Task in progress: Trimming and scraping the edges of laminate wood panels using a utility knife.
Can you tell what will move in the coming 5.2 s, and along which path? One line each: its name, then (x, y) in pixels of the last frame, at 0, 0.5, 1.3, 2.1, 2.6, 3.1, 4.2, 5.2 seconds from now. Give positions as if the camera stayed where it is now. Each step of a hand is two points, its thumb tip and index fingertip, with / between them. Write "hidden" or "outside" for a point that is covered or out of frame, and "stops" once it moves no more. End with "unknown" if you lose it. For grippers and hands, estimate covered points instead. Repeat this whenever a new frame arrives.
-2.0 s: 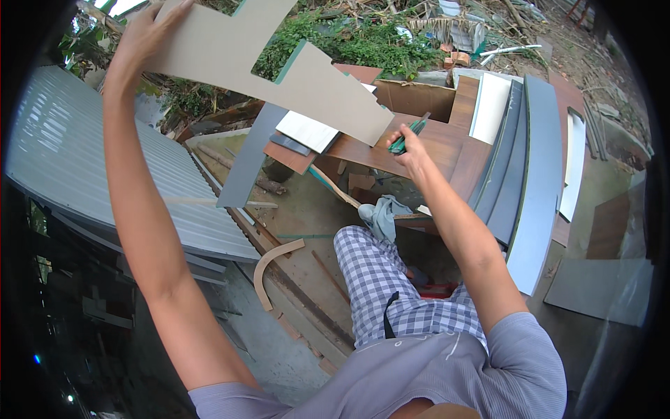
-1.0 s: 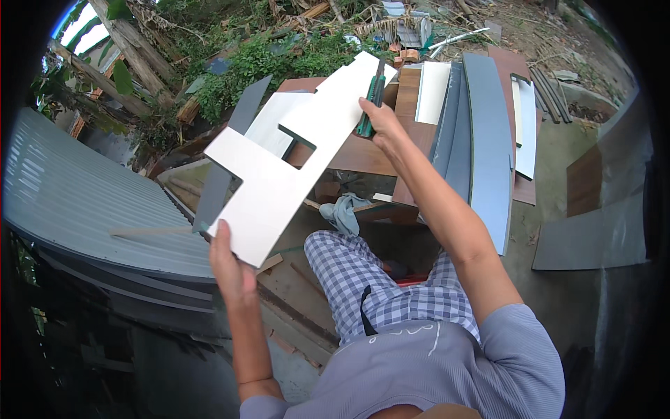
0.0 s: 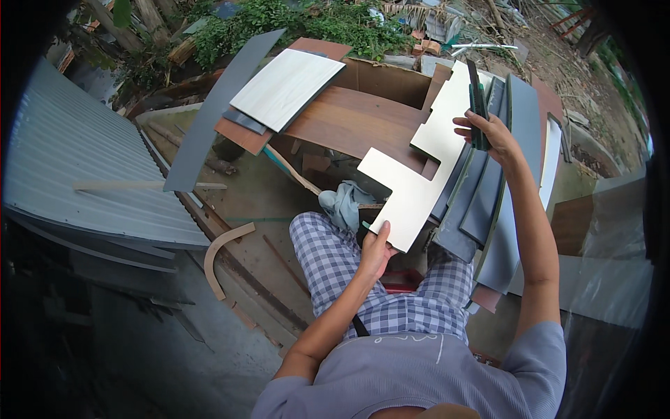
green and black utility knife: (477, 107) (499, 146) (567, 265) (539, 195) (309, 117) (349, 40) (366, 104) (311, 174)
pale wood-grain square panel: (287, 88) (287, 88) (280, 90) (305, 92) (319, 80) (302, 78) (291, 79) (293, 93)
left hand: (387, 222)/(393, 216) (353, 233)/(359, 231) (280, 115)/(288, 122) (284, 110)/(270, 109) (295, 117)/(279, 114) (278, 113)/(269, 119) (265, 108)/(256, 114) (277, 81)/(263, 73)
right hand: (469, 111)/(465, 115) (491, 148)/(484, 153) (565, 263)/(560, 258) (537, 196)/(534, 180) (351, 129)/(316, 104) (373, 56)/(351, 34) (373, 111)/(367, 102) (328, 177)/(315, 168)

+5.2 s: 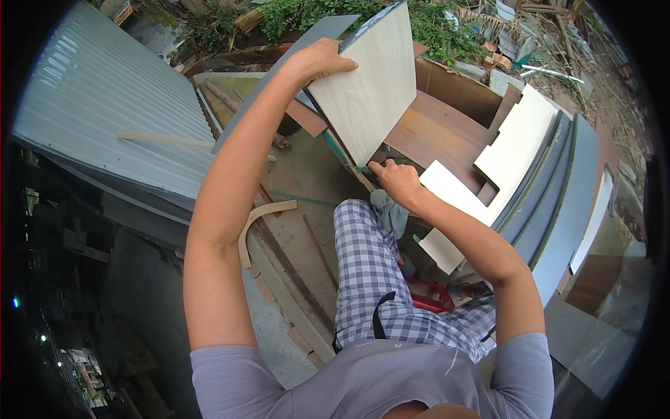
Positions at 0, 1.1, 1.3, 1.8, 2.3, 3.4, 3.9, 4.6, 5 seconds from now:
green and black utility knife: (370, 170) (418, 98) (428, 166) (552, 305) (573, 331) (566, 321) (579, 326) hidden hidden
pale wood-grain square panel: (368, 84) (297, 131) (293, 113) (407, 104) (537, 150) (572, 189) stops
dark gray glossy notched panel: (341, 74) (341, 74) (341, 74) (341, 74) (341, 74) (341, 74) (341, 74) (354, 78) (354, 79)
left hand: (354, 68)/(339, 56) (224, 173)/(231, 159) (216, 164)/(223, 149) (333, 125)/(339, 117) (496, 147)/(496, 142) (555, 226)/(532, 238) (324, 110)/(316, 113) (305, 82)/(291, 97) (295, 91)/(282, 99)
right hand: (385, 176)/(375, 163) (418, 92)/(406, 76) (431, 164)/(412, 147) (559, 315)/(563, 284) (577, 338)/(584, 320) (568, 327)/(574, 310) (582, 330)/(587, 317) (585, 351)/(592, 351) (575, 389)/(578, 390)

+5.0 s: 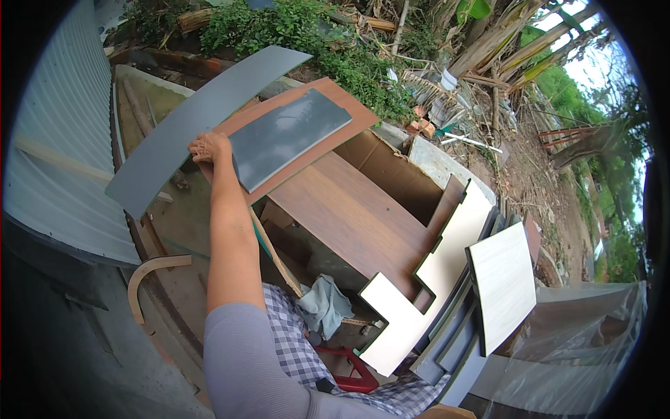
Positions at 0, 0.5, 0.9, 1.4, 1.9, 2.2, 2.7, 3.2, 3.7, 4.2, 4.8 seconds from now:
green and black utility knife: hidden hidden (482, 408) (534, 384) (389, 366) (379, 358) (421, 258) (402, 241) (431, 201) (393, 205) (422, 216)
dark gray glossy notched panel: (288, 136) (268, 165) (261, 172) (298, 226) (346, 288) (354, 292) (344, 306) (338, 304) (333, 303) (326, 296) (316, 307)
left hand: (216, 135)/(198, 140) (202, 175)/(180, 182) (210, 194)/(218, 194) (244, 243)/(232, 218) (302, 337)/(283, 314) (308, 346)/(289, 325) (293, 345)/(276, 328) unknown
right hand: (511, 417)/(513, 415) outside (489, 404)/(492, 401) (525, 391)/(539, 380) (409, 370)/(409, 362) (406, 357)/(398, 353) (423, 272)/(424, 247) (419, 257)/(412, 233) (426, 222)/(432, 196) (397, 220)/(392, 202) (419, 236)/(422, 210)

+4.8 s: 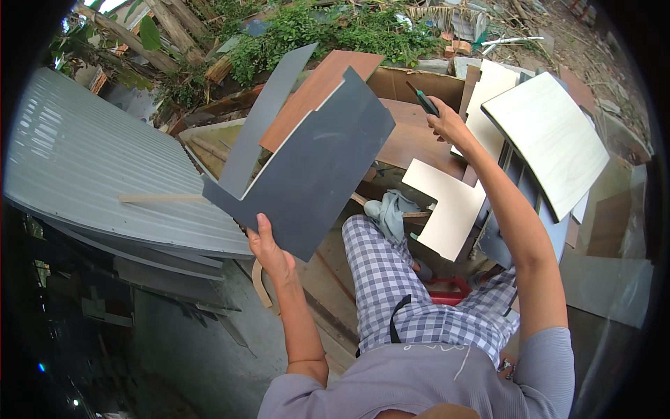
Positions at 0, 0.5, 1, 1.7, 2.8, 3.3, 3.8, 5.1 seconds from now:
green and black utility knife: (426, 103) (370, 215) (390, 186) (507, 135) (458, 195) (468, 201) (471, 211) (343, 227)
dark gray glossy notched panel: (312, 168) (315, 111) (359, 109) (345, 146) (400, 132) stops
reddish-brown wood-grain panel: (317, 96) (317, 96) (317, 96) (317, 96) (317, 96) (283, 109) (262, 110) (289, 254)
left hand: (262, 215)/(262, 201) (262, 174)/(268, 163) (288, 178)/(298, 168) (289, 194)/(296, 182) (286, 159)/(295, 165) (291, 138)/(295, 143) (281, 118)/(286, 117) (253, 235)/(262, 223)
right hand: (431, 119)/(426, 99) (386, 220)/(381, 192) (410, 205)/(404, 181) (495, 163)/(511, 135) (462, 217)/(465, 189) (466, 220)/(473, 196) (471, 233)/(479, 205) (356, 249)/(352, 222)

